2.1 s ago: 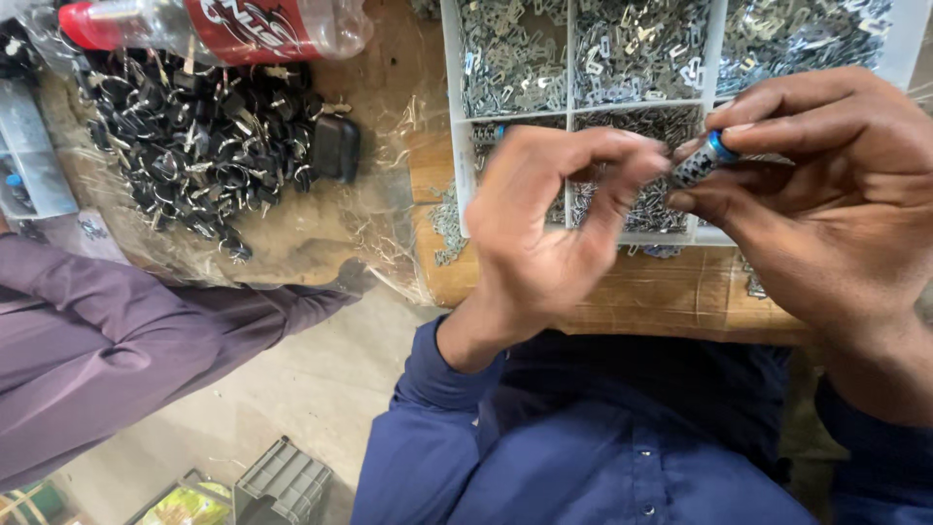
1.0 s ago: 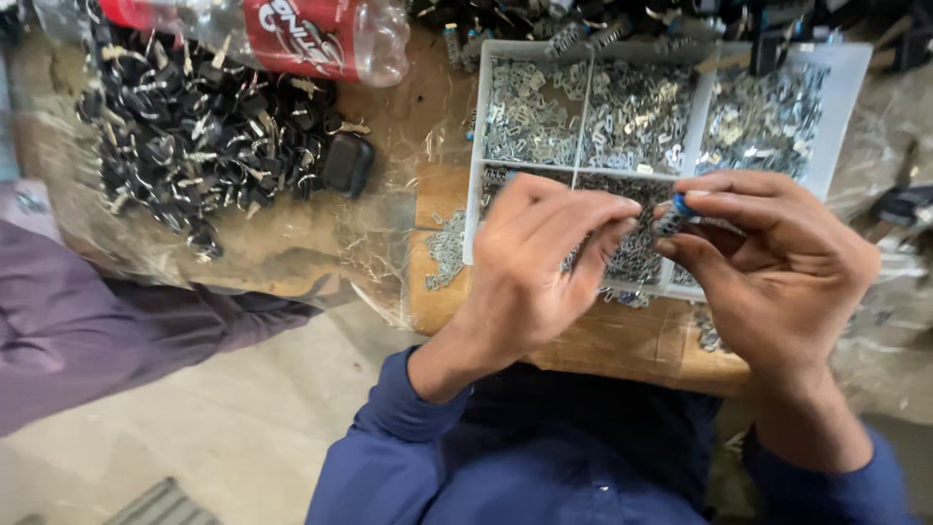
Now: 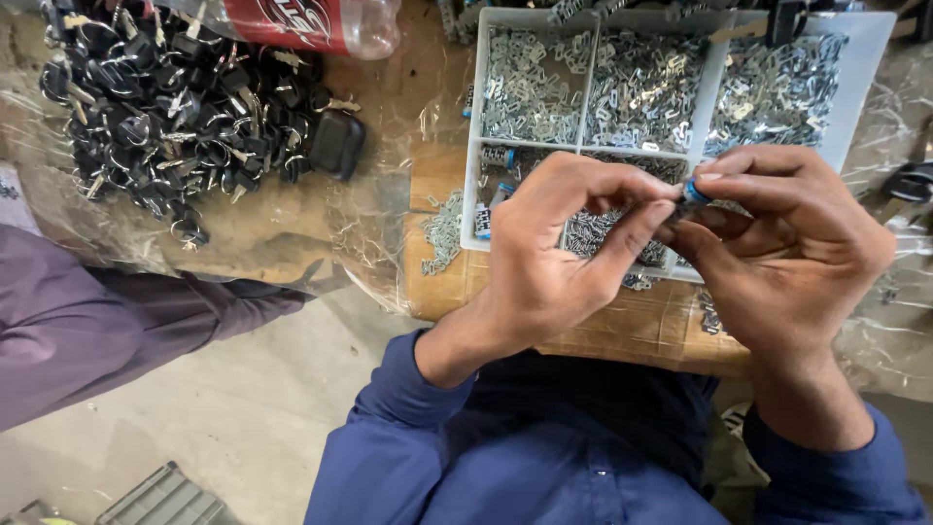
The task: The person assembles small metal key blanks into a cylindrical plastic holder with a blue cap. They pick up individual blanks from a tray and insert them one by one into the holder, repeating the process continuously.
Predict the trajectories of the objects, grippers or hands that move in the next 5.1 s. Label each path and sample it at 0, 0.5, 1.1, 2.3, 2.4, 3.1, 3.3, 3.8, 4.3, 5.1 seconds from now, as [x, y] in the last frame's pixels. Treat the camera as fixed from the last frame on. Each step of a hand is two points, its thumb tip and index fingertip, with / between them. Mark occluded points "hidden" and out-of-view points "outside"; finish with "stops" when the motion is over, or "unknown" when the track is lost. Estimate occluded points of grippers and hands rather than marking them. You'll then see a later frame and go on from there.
metal lock cylinder with blue cap: [688, 197] [674, 219] [688, 201] [745, 238] [854, 366] [764, 411] [734, 387] [803, 390] [831, 345] [626, 387]
pair of black-headed keys on a ring: hidden hidden hidden outside outside [731, 268] [677, 288] [553, 332] [777, 343] [777, 343]
left hand: [658, 210]/[655, 194] [656, 228]/[648, 214] [647, 215]/[648, 199] [618, 243]/[649, 227] [778, 282]/[789, 267] [890, 187]/[907, 185] [872, 176]/[894, 175] [512, 358]/[543, 337] [717, 361]/[738, 340] [491, 323]/[484, 292]
right hand: [670, 213]/[709, 182] [662, 234]/[693, 206] [674, 215]/[718, 191] [734, 283]/[787, 216] [804, 392]/[876, 349] [738, 422]/[781, 403] [721, 408]/[757, 385] [778, 403]/[829, 393] [803, 385]/[874, 364] [620, 404]/[634, 374]

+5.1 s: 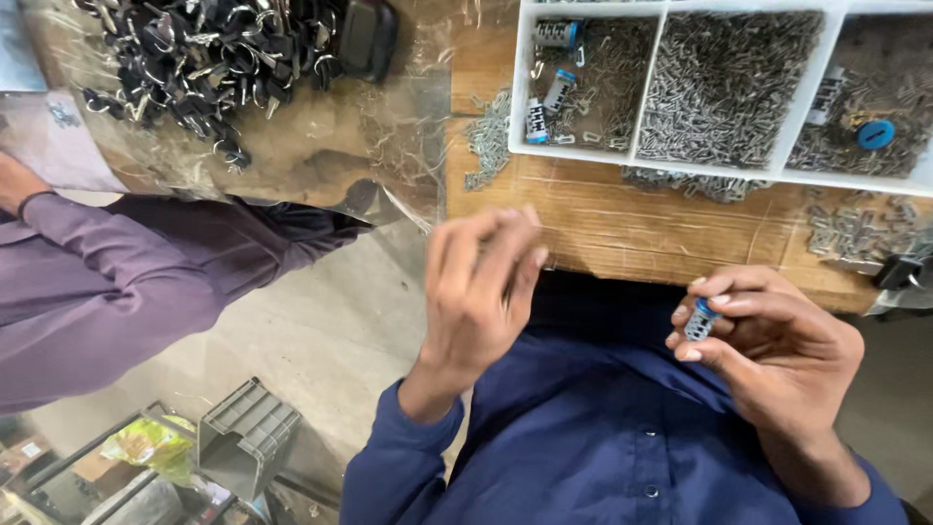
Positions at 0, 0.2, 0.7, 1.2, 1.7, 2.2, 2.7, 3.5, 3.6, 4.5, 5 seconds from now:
metal lock cylinder with blue cap: [701, 319] [681, 325] [658, 318] [708, 321] [722, 329] [710, 315] [700, 322] [735, 328] [732, 328] [700, 322] [708, 321]
left hand: [546, 245]/[538, 208] [562, 221]/[519, 156] [520, 261]/[532, 254] [675, 332]/[716, 322] [684, 280]/[682, 224] [626, 290]/[623, 287] [709, 331]/[706, 314] [664, 291]/[686, 284] [691, 319]/[709, 313] [614, 298]/[639, 279] [701, 326]/[709, 317]
right hand: [692, 337]/[713, 305] [680, 339]/[696, 305] [660, 338]/[673, 300] [693, 343]/[714, 306] [706, 350]/[728, 312] [698, 334]/[726, 295] [691, 343]/[713, 303] [725, 352]/[758, 310] [722, 352]/[753, 310] [693, 340]/[715, 301] [695, 340]/[722, 299]

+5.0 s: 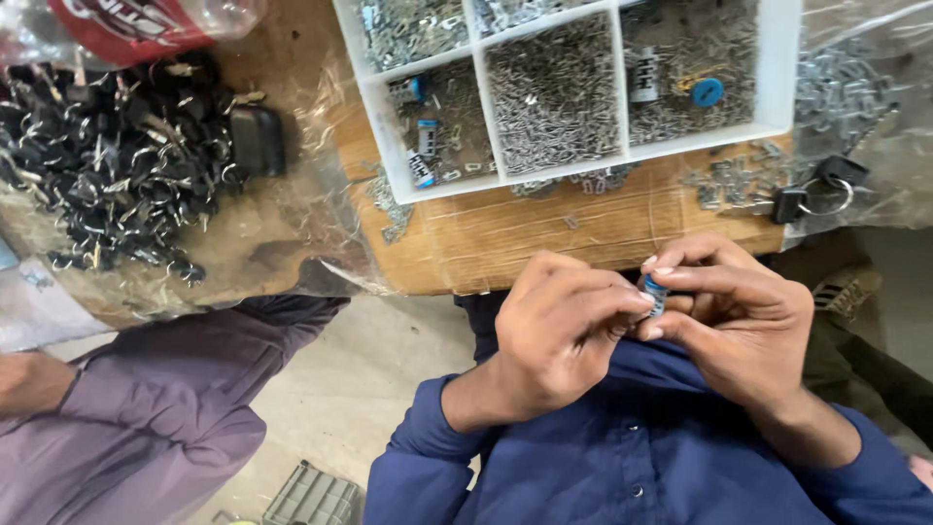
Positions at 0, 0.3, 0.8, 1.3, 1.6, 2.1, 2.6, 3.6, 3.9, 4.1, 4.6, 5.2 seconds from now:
metal lock cylinder with blue cap: [655, 296] [625, 298] [613, 320] [611, 324] [617, 322] [653, 297] [646, 323] [673, 298] [644, 347] [829, 309] [664, 292] [641, 360]
pair of black-headed keys on a ring: [819, 188] [819, 188] [819, 188] [819, 188] [819, 188] [819, 188] [819, 188] [819, 188] [819, 188] [819, 188] [574, 301] [610, 386]
left hand: [637, 307]/[634, 298] [613, 313]/[607, 305] [465, 261]/[432, 228] [485, 273]/[433, 221] [485, 289]/[442, 243] [535, 300]/[533, 293] [622, 349]/[650, 328] [650, 325]/[669, 313] [650, 376]/[647, 326] [740, 284]/[751, 245] [597, 310]/[578, 290] [609, 385]/[610, 371]
right hand: [650, 318]/[659, 272] [627, 321]/[630, 281] [615, 344]/[611, 304] [617, 342]/[610, 302] [617, 342]/[612, 301] [650, 321]/[661, 274] [653, 344]/[657, 310] [666, 330]/[674, 282] [660, 383]/[653, 331] [831, 341]/[827, 293] [689, 300]/[682, 283] [658, 356]/[649, 332]

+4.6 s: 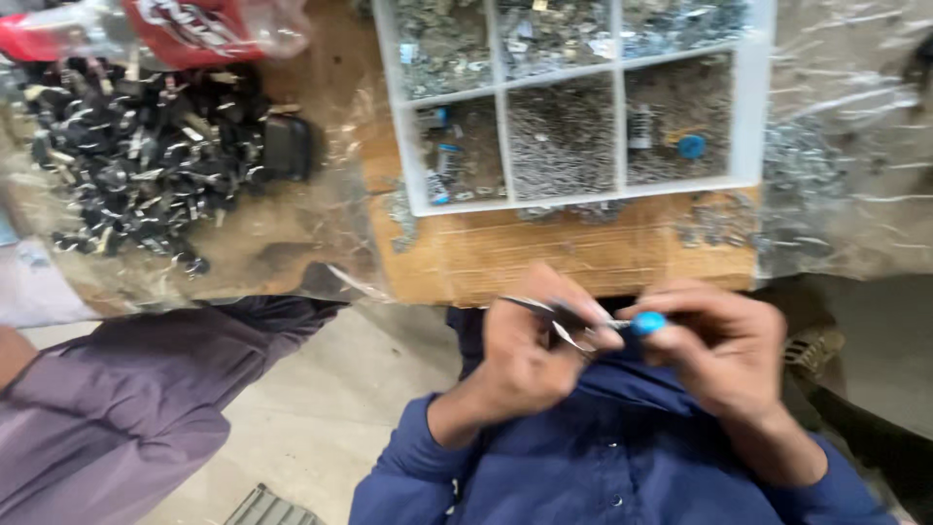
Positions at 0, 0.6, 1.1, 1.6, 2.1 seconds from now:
metal lock cylinder with blue cap: [647, 325] [624, 384] hidden hidden hidden
pair of black-headed keys on a ring: [569, 322] [596, 404] hidden hidden hidden
metal lock cylinder with blue cap: [446, 159] [446, 159] [453, 147] [644, 82] [623, 112]
left hand: [588, 332]/[573, 312] [595, 404]/[598, 388] [465, 152]/[442, 117] [550, 161]/[535, 136] [565, 137]/[555, 121]
right hand: [670, 334]/[664, 318] [640, 383]/[633, 359] [677, 257]/[682, 205] [635, 96]/[623, 56] [633, 110]/[630, 77]

